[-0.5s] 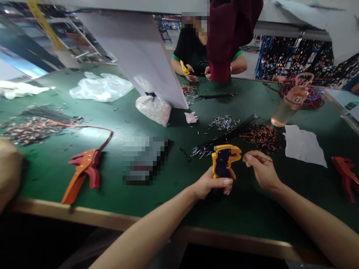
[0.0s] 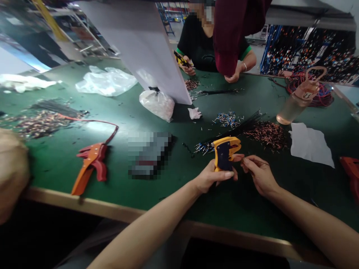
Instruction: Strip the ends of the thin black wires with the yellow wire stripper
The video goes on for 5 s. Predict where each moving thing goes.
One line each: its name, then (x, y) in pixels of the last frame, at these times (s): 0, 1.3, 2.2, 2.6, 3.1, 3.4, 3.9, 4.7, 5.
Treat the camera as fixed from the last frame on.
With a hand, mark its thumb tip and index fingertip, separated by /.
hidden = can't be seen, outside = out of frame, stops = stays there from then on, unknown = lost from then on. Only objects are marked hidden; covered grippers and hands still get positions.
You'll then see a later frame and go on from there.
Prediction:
yellow and navy wire stripper: (224, 154) (223, 157) (210, 149) (216, 148) (221, 144) (215, 140) (226, 145) (230, 150) (232, 153)
thin black wire: (264, 164) (280, 198) (266, 161) (241, 181) (246, 176) (250, 173) (285, 171) (280, 195) (281, 196)
left hand: (232, 176)/(240, 160) (238, 177)/(238, 169) (227, 167)/(233, 156) (220, 180)/(236, 150) (223, 161)/(238, 154) (224, 164)/(233, 146) (222, 165)/(239, 156) (235, 171)/(236, 171) (237, 172)/(233, 176)
right hand: (241, 159)/(242, 163) (241, 172)/(236, 175) (245, 162)/(242, 168) (229, 190)/(224, 195) (231, 183)/(227, 187) (231, 179)/(227, 183) (256, 155)/(251, 157) (247, 162)/(243, 164) (248, 162)/(243, 165)

